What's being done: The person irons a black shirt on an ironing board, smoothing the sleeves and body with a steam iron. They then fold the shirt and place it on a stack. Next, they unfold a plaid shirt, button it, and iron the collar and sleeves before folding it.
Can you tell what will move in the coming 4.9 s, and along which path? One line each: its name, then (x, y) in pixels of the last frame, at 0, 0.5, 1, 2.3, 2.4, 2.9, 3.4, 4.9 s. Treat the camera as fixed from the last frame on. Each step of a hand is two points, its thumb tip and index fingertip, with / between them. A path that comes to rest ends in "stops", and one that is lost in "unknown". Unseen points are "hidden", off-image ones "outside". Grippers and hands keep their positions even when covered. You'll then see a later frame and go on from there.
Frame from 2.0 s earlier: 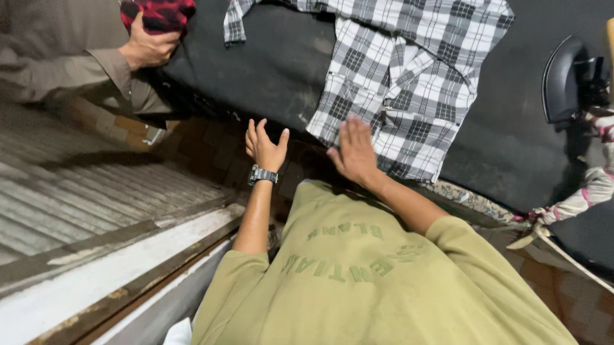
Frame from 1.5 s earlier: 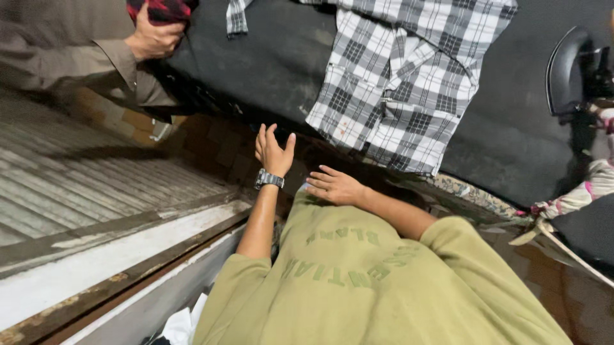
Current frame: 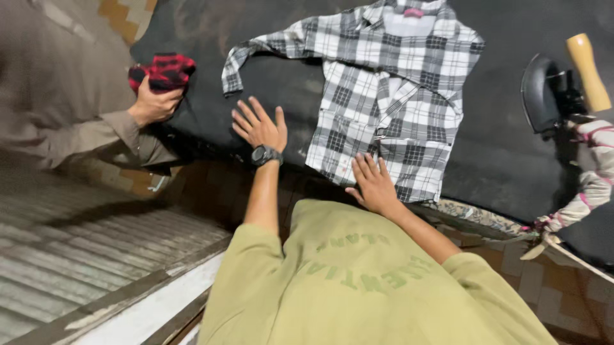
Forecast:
left hand: (291, 111)/(262, 98) (296, 120)/(272, 105) (311, 121)/(297, 105) (395, 74)/(397, 59) (390, 72)/(392, 58) (371, 62)/(373, 41) (258, 78)/(241, 65) (255, 73)/(241, 62)
right hand: (348, 189)/(354, 161) (352, 190)/(352, 162) (351, 183)/(352, 166) (412, 61)/(409, 59) (421, 63)/(422, 58) (385, 67)/(394, 48) (386, 60)/(383, 50) (300, 141)/(267, 127)

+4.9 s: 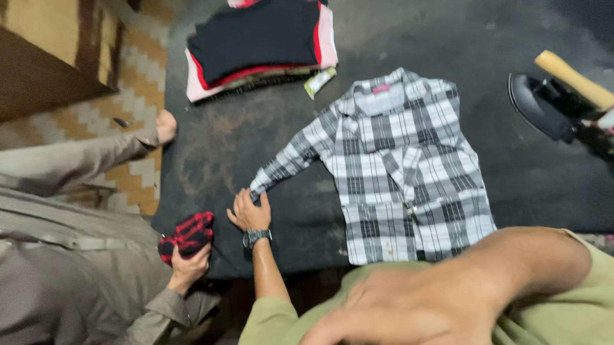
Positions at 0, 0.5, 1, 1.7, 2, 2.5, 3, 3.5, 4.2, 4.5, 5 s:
black steam iron with wooden handle: (556, 101) (556, 101) (556, 101) (556, 101) (556, 101) (556, 101) (556, 101) (556, 101) (556, 101) (556, 101) (544, 107)
left hand: (264, 193)/(248, 189) (219, 170)/(218, 169) (334, 124)/(337, 118) (336, 129)/(330, 116) (365, 146)/(360, 128) (337, 131)/(335, 121) (332, 127)/(331, 123) (337, 127)/(327, 122) (387, 132)/(382, 119) (419, 143)/(417, 121) (408, 149)/(403, 119)
right hand: outside/(340, 332) (412, 201)/(411, 203) (480, 135)/(467, 138) (487, 130)/(492, 126) (496, 117)/(504, 119) (489, 130)/(496, 131) (474, 137)/(479, 137) (475, 131)/(492, 116) (480, 129)/(496, 129) (463, 111)/(464, 110) (550, 89)/(559, 72)

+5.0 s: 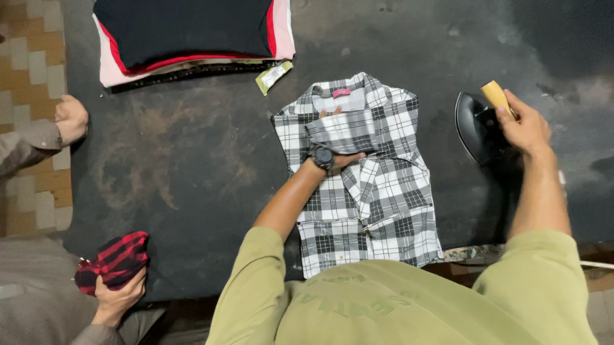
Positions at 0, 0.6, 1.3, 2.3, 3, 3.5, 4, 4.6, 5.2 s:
black and white plaid shirt: (360, 174) (354, 175) (354, 175) (354, 175) (354, 175) (354, 175) (354, 175) (353, 176) (374, 205)
black steam iron with wooden handle: (489, 125) (356, 143) (294, 146) (341, 89) (318, 162) (380, 198) (481, 147) (496, 146) (496, 146)
left hand: (364, 157)/(361, 123) (274, 176)/(247, 152) (254, 189)/(239, 176) (255, 190)/(238, 179) (253, 186)/(238, 176) (252, 188)/(240, 181) (311, 257)/(294, 246) (303, 253)/(290, 244) (308, 292)/(303, 281)
right hand: (497, 109)/(506, 92) (351, 129)/(349, 108) (278, 142)/(271, 119) (326, 77)/(340, 68) (312, 165)/(323, 149) (373, 196)/(382, 178) (485, 160)/(499, 141) (420, 232)/(423, 221) (463, 242)/(458, 238)

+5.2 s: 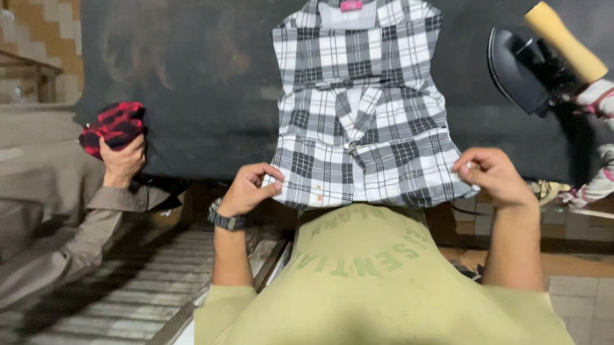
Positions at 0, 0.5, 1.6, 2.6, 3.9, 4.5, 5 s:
black and white plaid shirt: (363, 103) (359, 44) (351, 34) (351, 34) (353, 42) outside (364, 57)
black steam iron with wooden handle: (537, 65) (537, 65) (501, 57) (352, 78) outside stops
left hand: (280, 183)/(279, 173) (285, 41)/(274, 41) (291, 110)/(284, 104) (285, 117)/(277, 108) (288, 85)/(280, 79) (317, 70)/(321, 38) (320, 111)/(319, 95)
right hand: (458, 166)/(454, 161) (440, 22)/(444, 20) (507, 54)/(528, 41) (368, 101)/(328, 68) (376, 59)/(389, 11) outside (452, 80)/(463, 65)

